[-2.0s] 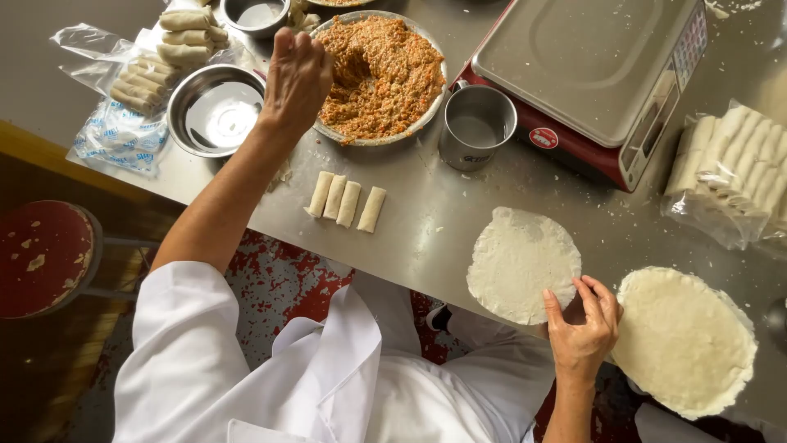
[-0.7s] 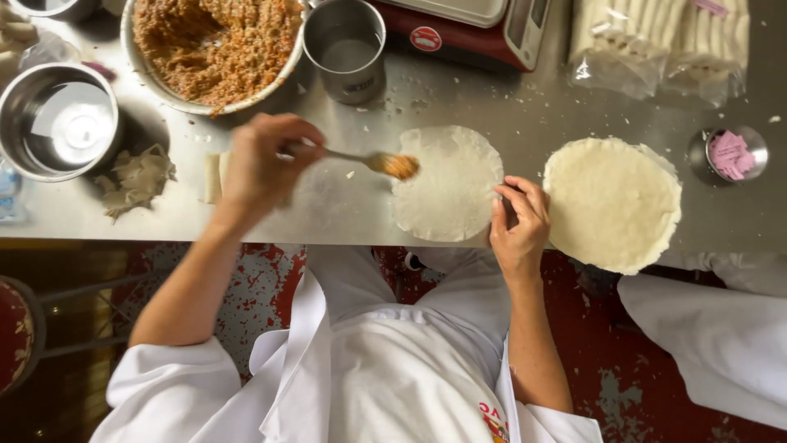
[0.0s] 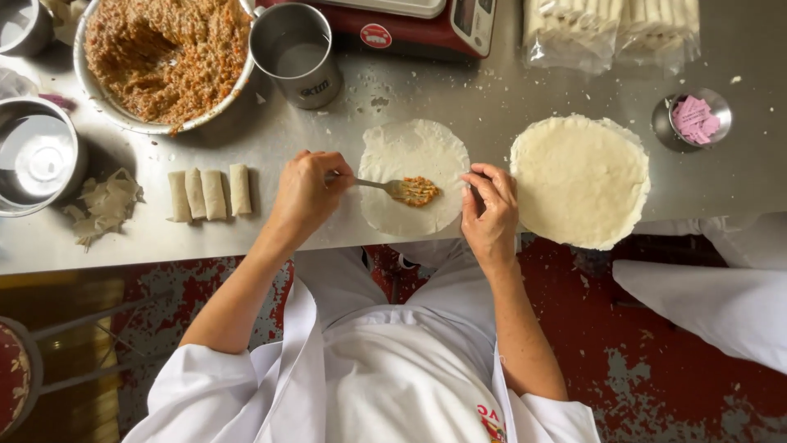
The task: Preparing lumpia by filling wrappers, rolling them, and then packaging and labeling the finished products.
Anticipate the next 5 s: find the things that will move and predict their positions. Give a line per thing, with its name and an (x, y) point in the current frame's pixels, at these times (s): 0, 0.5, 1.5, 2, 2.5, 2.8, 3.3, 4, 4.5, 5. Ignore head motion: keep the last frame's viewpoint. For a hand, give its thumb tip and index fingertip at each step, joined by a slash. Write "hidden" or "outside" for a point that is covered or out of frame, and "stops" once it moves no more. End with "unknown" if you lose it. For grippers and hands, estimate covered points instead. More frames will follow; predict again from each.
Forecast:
metal fork: (368, 183) (300, 150) (155, 102) stops
lumpia wrapper / roll: (413, 177) (413, 177) (412, 168) (414, 163) (417, 168) (415, 167) (421, 157) (417, 155) (416, 154) (412, 165)
left hand: (346, 181)/(349, 181) (278, 149)/(278, 148) (366, 185)/(378, 170) (409, 182)/(406, 169) (414, 192)/(408, 179) (385, 167)/(373, 179) (416, 174)/(421, 151) (391, 138)/(412, 116) (405, 110)/(378, 72) (453, 133)/(445, 138)
right hand: (467, 187)/(463, 178) (467, 190)/(463, 181) (452, 171)/(454, 175) (420, 191)/(429, 170) (423, 192)/(429, 182) (445, 177)/(456, 183) (434, 173)/(451, 158) (425, 177)/(414, 165) (423, 181)/(412, 160) (426, 177)/(409, 167)

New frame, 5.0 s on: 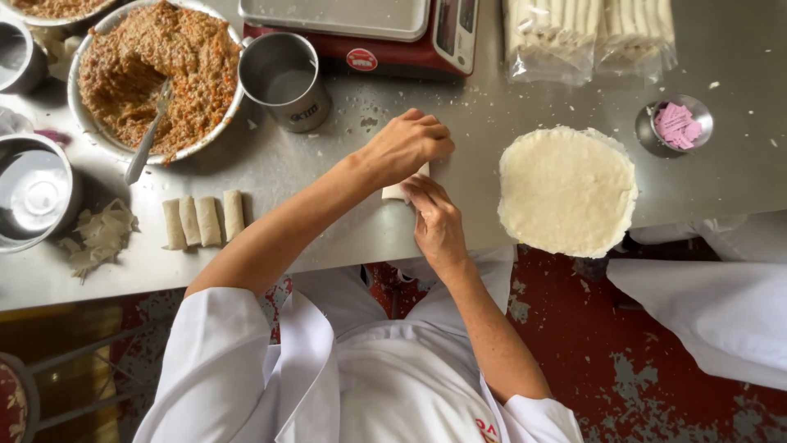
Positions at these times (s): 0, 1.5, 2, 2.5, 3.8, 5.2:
lumpia wrapper / roll: (403, 182) (406, 183) (404, 183) (408, 164) (414, 153) (417, 138)
left hand: (442, 149)/(434, 155) (427, 144)/(423, 156) (411, 154)/(417, 154) (380, 178)/(403, 166) (406, 160)/(400, 169) (405, 151)/(416, 130)
right hand: (417, 195)/(399, 186) (415, 192)/(399, 184) (414, 194)/(396, 186) (413, 194)/(413, 182) (418, 158)/(416, 162) (423, 144)/(420, 134)

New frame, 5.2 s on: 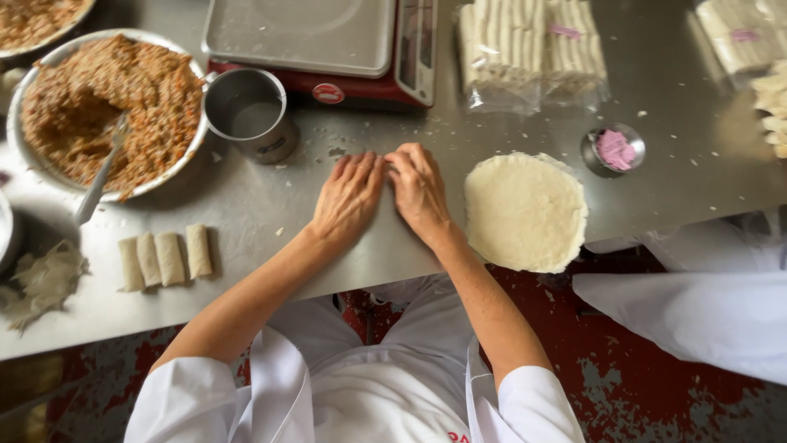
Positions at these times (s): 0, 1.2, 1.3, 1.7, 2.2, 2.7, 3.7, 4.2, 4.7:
lumpia wrapper / roll: (385, 166) (333, 208) (332, 209) (325, 210) stops
clear bag of lumpia: (502, 43) (493, 128) (464, 160) (402, 229) stops
left hand: (375, 181)/(384, 160) (336, 225)/(333, 203) (349, 223)/(347, 198) (379, 302)/(381, 252) (358, 298)/(363, 309) (375, 284)/(374, 260) (361, 280)/(371, 271) (366, 269)/(377, 255) (375, 279)/(383, 278)
right hand: (391, 173)/(388, 163) (553, 65)/(547, 87) (527, 126)/(506, 138) (389, 299)/(407, 293) (419, 294)/(435, 290) (411, 301)/(445, 266) (375, 272)/(410, 239) (389, 271)/(412, 243) (388, 272)/(411, 249)

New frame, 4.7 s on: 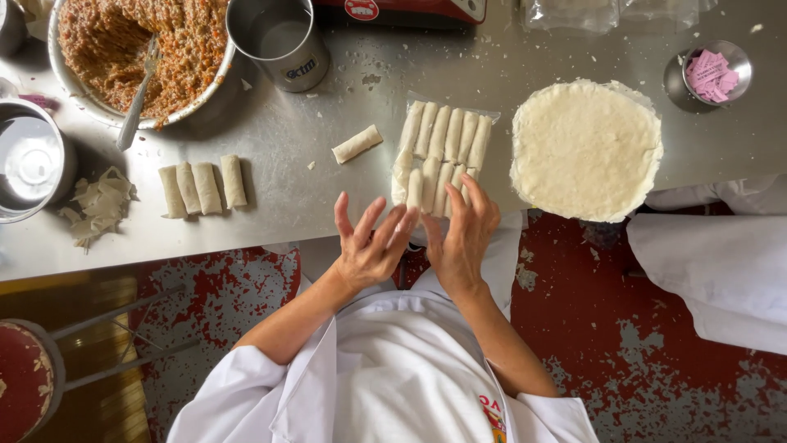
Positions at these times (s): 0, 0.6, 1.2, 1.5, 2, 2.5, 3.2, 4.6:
lumpia roll: (414, 191) (393, 254) (204, 171) (215, 181) stops
left hand: (406, 215)/(414, 214) (381, 270)/(378, 243) (204, 171)/(194, 170) (349, 184)/(359, 179) (409, 192)/(422, 162) (414, 198)/(426, 170) (401, 209)/(401, 178) (394, 228)/(413, 227)
right hand: (420, 209)/(447, 183) (394, 262)/(383, 239) (385, 299)/(378, 285) (417, 225)/(439, 199) (428, 187)/(445, 160) (434, 186)/(444, 162) (426, 182)/(442, 158) (415, 185)/(442, 158)

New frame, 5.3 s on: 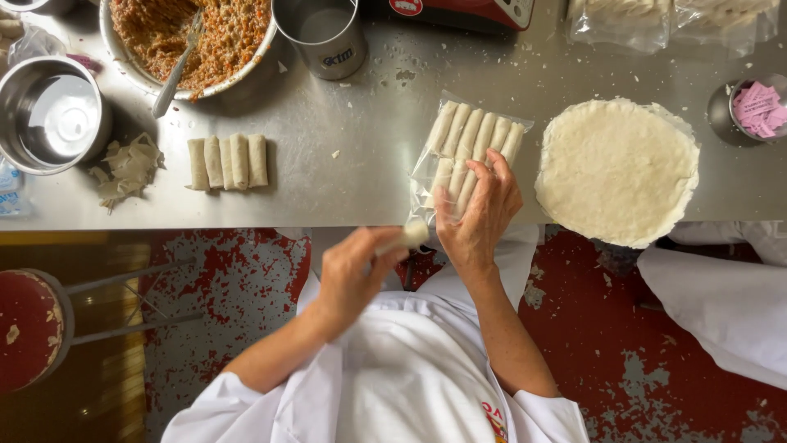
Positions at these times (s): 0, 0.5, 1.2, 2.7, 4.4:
lumpia wrapper / roll: (403, 239) (420, 204) (416, 206) (422, 175) hidden
clear bag of lumpia: (470, 158) (472, 161) (471, 163) (467, 168) outside
left hand: (405, 249)/(401, 235) (421, 216)/(424, 215) (405, 220)/(407, 216) (422, 217)/(413, 192) outside
right hand: (436, 188)/(467, 164) (436, 192)/(467, 167) (414, 235)/(447, 212) (446, 227)/(479, 216) (526, 170)/(535, 213)

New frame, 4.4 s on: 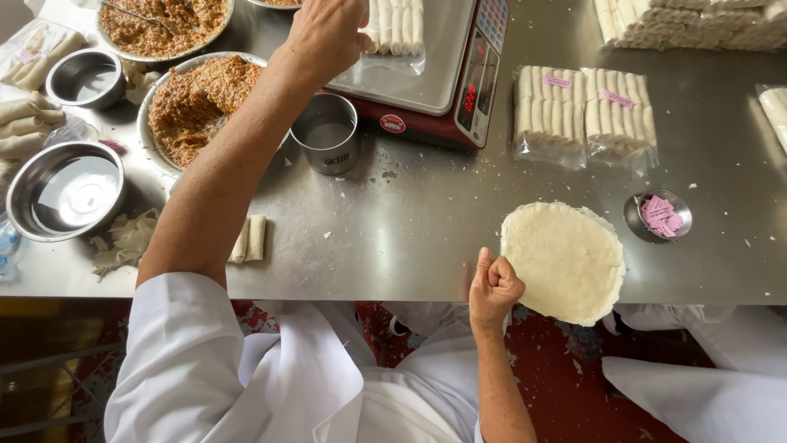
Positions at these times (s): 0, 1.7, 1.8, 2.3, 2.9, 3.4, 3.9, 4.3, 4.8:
clear bag of lumpia: (391, 27) (592, 54) (585, 95) (589, 130) stops
stack of round wrappers: (563, 262) (563, 262) (563, 262) (563, 262) (559, 256) (561, 257) (569, 263) (555, 248) (556, 243)
left hand: (367, 45)/(355, 23) (565, 28)/(583, 24) (574, 79)/(580, 79) (547, 313)/(556, 300) (556, 308)/(549, 307) (582, 303)/(578, 304) (586, 310)/(577, 320) (516, 268)/(518, 274) (572, 288)/(563, 287)
right hand: (486, 253)/(496, 290) (472, 252)/(481, 292) (475, 252)/(484, 293) (534, 339)/(528, 342) (585, 322)/(582, 322) (591, 311)/(590, 308) (651, 303)/(608, 285) (593, 294)/(581, 287) (583, 294)/(575, 295)

